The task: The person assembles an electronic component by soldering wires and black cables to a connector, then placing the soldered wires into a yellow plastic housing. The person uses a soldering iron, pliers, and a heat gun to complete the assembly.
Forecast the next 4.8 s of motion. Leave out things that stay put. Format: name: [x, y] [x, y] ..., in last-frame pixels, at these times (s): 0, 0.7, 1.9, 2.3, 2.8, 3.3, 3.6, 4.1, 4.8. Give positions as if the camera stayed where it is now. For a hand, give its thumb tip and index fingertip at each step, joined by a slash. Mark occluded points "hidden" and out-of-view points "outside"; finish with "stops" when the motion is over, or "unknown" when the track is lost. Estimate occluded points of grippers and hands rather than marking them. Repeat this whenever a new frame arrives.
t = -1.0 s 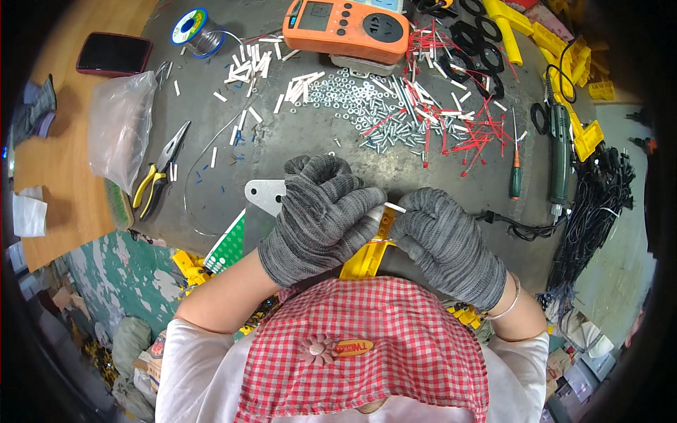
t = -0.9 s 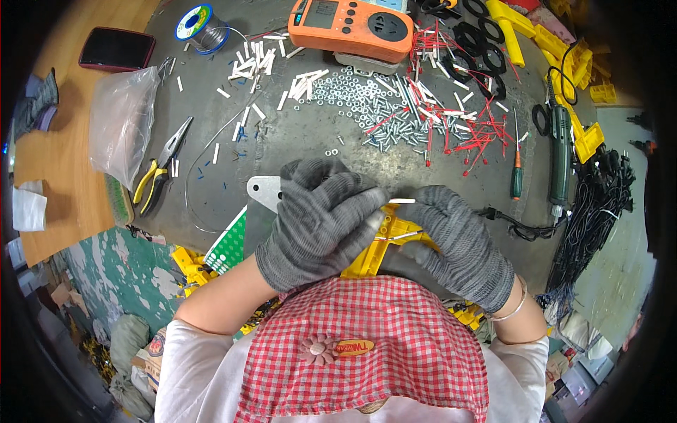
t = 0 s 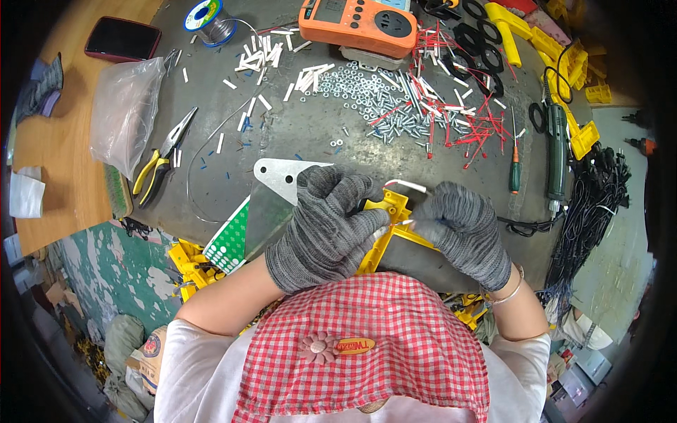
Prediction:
yellow housing with metal heating plate: [391, 211] [376, 197] [396, 212] [393, 206] [410, 202] [410, 202] [379, 203] [406, 214] [404, 211]
black power cord: [520, 226] [520, 226] [520, 226] [520, 226] [520, 226] [520, 226] [520, 226] [532, 238] [530, 231]
green and orange screwdriver: [515, 164] [515, 164] [520, 163] [437, 242] hidden hidden hidden [498, 166] [498, 166]
left hand: [372, 231]/[381, 215] [357, 250]/[379, 242] [364, 251]/[388, 244] [368, 252]/[385, 238] [450, 333]/[468, 279] [385, 308]/[422, 246] [366, 240]/[364, 165] [425, 245]/[425, 160] [401, 226]/[407, 207]
right hand: [414, 230]/[415, 218] [388, 213]/[382, 194] [515, 174]/[523, 148] [447, 278]/[442, 248] [418, 182]/[432, 178] [371, 280]/[363, 249] [484, 236]/[474, 217] [489, 217]/[495, 197] [472, 237]/[472, 224]

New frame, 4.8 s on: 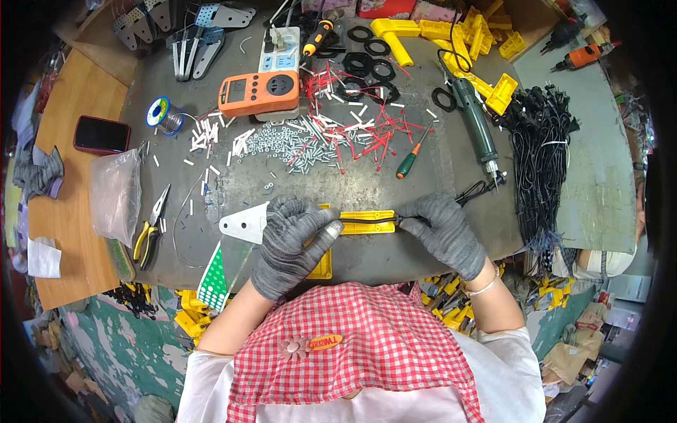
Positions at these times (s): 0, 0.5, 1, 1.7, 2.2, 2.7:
yellow housing with metal heating plate: [331, 220] [342, 213] [317, 215] [319, 227] [318, 236] [324, 215]
black power cord: [461, 198] [473, 192] [442, 204] stops
yellow plastic housing cover: hidden hidden hidden hidden [498, 49] [450, 219]
left hand: [334, 233]/[332, 216] [351, 223]/[348, 212] [340, 266]/[343, 249] [333, 269]/[333, 258] [330, 274]/[333, 268] [336, 260]/[338, 247]
right hand: [406, 224]/[403, 213] [406, 201]/[409, 192] [327, 216]/[333, 203] [470, 36]/[473, 32] [483, 59]/[486, 54] [405, 219]/[411, 203]

